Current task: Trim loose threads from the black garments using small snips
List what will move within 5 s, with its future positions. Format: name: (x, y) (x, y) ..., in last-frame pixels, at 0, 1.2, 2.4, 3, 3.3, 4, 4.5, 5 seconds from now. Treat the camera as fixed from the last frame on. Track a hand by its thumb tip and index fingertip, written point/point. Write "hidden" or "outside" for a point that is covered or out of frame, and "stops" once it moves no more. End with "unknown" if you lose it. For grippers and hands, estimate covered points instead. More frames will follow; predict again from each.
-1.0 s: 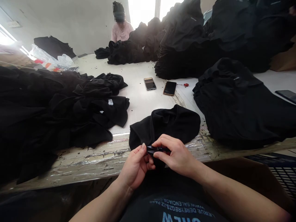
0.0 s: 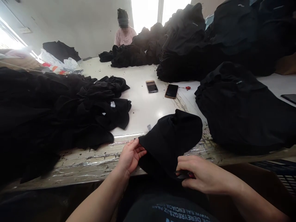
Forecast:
black garment with white label: (170, 139) (174, 139) (172, 141) (169, 147) (169, 146) (169, 145) (172, 143) (152, 114)
small red and black snips: (186, 175) (158, 147) (169, 145) (170, 141) (163, 147) (161, 146) (177, 117) (216, 97)
left hand: (139, 137)/(141, 139) (159, 151)/(159, 152) (149, 151)/(153, 149) (156, 151)/(155, 151) (157, 151)/(157, 149) (156, 149)/(157, 148) (153, 152)/(154, 151) (107, 94)/(110, 93)
right hand: (185, 176)/(179, 175) (162, 147)/(157, 146) (160, 148)/(159, 152) (165, 144)/(162, 138) (165, 148)/(160, 144) (166, 143)/(162, 144) (175, 116)/(177, 111) (199, 99)/(200, 99)

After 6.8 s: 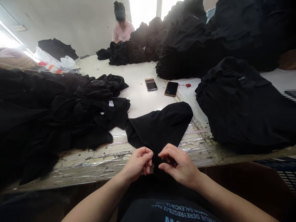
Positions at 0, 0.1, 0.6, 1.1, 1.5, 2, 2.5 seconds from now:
black garment with white label: (160, 129) (159, 129) (162, 130) (162, 131) (163, 131) (162, 132) (163, 137)
small red and black snips: (170, 162) (158, 156) (155, 160) (160, 150) (161, 152) (163, 152) (186, 160)
left hand: (154, 151)/(152, 155) (154, 151)/(155, 154) (143, 137)/(141, 140) (152, 148)/(150, 150) (155, 152)/(154, 150) (156, 153)/(156, 151) (137, 147)/(143, 140)
right hand: (159, 166)/(159, 159) (152, 162)/(151, 147) (158, 162)/(153, 160) (160, 152)/(158, 149) (159, 154)/(157, 152) (161, 152)/(159, 152) (178, 158)/(173, 159)

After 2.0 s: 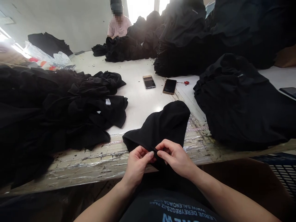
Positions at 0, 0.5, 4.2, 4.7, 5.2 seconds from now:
black garment with white label: (160, 131) (162, 135) (179, 152) (175, 149) (156, 140)
small red and black snips: (161, 151) (184, 158) hidden (277, 118) (204, 131)
left hand: (154, 152)/(154, 150) (135, 146)/(141, 138) unknown
right hand: (159, 151)/(158, 151) (176, 156)/(172, 158) (226, 125)/(224, 130) (247, 113)/(238, 112) (192, 130)/(191, 129)

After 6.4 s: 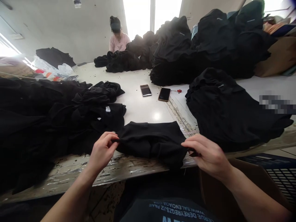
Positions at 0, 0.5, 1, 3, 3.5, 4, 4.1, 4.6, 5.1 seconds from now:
black garment with white label: (152, 141) (156, 117) (210, 135) (233, 106) stops
black garment with white label: (106, 116) (106, 116) (106, 116) (106, 116) (107, 115) (164, 132) (169, 138) (178, 143) (129, 168)
small red and black snips: (194, 154) (275, 159) hidden hidden hidden hidden hidden hidden hidden
right hand: (196, 150)/(186, 146) (232, 135)/(219, 133) outside (202, 110)/(197, 108) (174, 131)/(169, 131) (178, 129)/(175, 130) (184, 132)/(182, 134) (234, 124)/(232, 121) (152, 171)/(150, 171)

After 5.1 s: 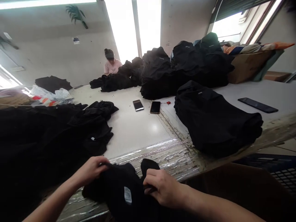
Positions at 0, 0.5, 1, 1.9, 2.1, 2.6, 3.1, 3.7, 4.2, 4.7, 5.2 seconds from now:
black garment with white label: (123, 188) (146, 152) (146, 147) (148, 154) (149, 153) (149, 154) (149, 155) (149, 154) (149, 157) (149, 156) (148, 161)
small red and black snips: hidden (174, 167) (153, 160) (149, 188) (149, 186) (150, 188) (150, 189) (152, 195) (157, 169) (161, 149) (155, 152)
left hand: (109, 160)/(111, 164) (119, 165)/(122, 161) (140, 160)/(139, 163) (136, 167)/(138, 172) (138, 169)/(140, 174) (138, 178)/(140, 184) (138, 179)/(140, 184) (136, 180)/(138, 187) (137, 131)/(137, 129) (143, 145)/(142, 136) (145, 152)/(144, 153)
right hand: (147, 189)/(146, 189) (172, 168)/(170, 167) (151, 162)/(150, 162) (143, 180)/(143, 184) (143, 176)/(142, 180) (144, 183)/(146, 187) (144, 183)/(146, 190) (143, 188)/(146, 192) (154, 139)/(155, 136) (159, 147)/(154, 147) (156, 154)/(153, 150)

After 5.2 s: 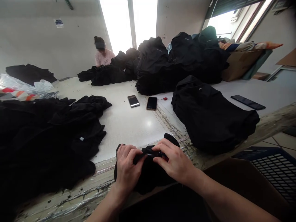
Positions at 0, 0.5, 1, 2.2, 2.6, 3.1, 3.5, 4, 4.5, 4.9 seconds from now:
black garment with white label: (148, 165) (146, 166) (149, 177) (151, 184) (135, 160) (135, 144) (134, 143) (134, 147) stops
small red and black snips: (155, 154) (151, 155) (149, 157) (148, 157) (161, 157) (164, 156) (160, 150) (157, 143) (141, 166) (144, 167)
left hand: (143, 154)/(142, 155) (142, 158)/(142, 157) (145, 160)/(143, 159) (141, 157)/(145, 157) (125, 122)/(127, 126) (124, 133)/(125, 130) (128, 173)/(124, 170) (128, 160)/(130, 161) (133, 166)/(135, 166) (135, 167)/(138, 166)
right hand: (155, 157)/(153, 152) (153, 158)/(149, 156) (152, 157)/(148, 159) (151, 158)/(146, 158) (152, 160)/(156, 164) (157, 160)/(152, 159) (157, 132)/(156, 129) (154, 145)/(152, 140) (142, 168)/(136, 165) (142, 168)/(139, 167)

